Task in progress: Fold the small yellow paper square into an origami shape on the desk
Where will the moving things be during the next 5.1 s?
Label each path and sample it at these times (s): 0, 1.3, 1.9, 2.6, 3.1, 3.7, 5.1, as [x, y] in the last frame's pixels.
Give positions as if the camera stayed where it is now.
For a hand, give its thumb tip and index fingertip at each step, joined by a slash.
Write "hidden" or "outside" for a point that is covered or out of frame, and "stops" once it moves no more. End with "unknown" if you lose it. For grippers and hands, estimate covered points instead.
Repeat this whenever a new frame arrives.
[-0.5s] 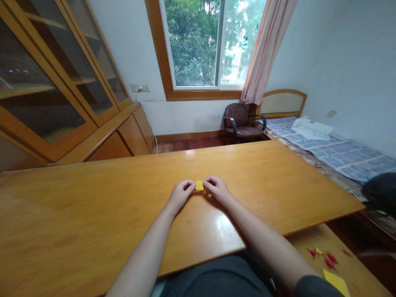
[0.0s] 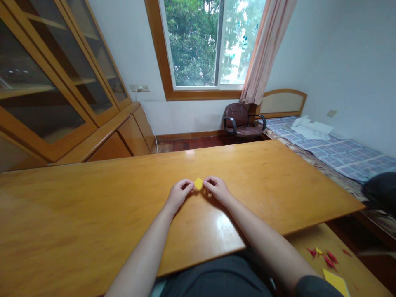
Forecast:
small yellow origami paper: [199, 183] [200, 183] [197, 189] [198, 188] [196, 187] [198, 192] [197, 184]

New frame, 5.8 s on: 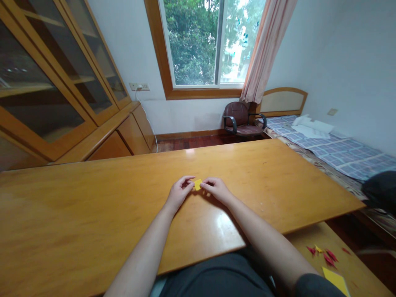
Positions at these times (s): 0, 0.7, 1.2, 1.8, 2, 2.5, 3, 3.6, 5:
left hand: [194, 184]/[195, 178] [195, 184]/[194, 189] [197, 186]/[197, 188] [197, 186]/[198, 189] [198, 186]/[198, 189] [199, 187]/[198, 191] [197, 186]/[196, 190] [197, 186]/[197, 190] [195, 184]/[195, 185]
right hand: [200, 185]/[201, 188] [200, 186]/[200, 190] [201, 184]/[201, 184] [200, 186]/[200, 187] [201, 186]/[201, 187] [201, 186]/[201, 188] [202, 186]/[202, 188] [201, 184]/[201, 186] [206, 178]/[206, 182]

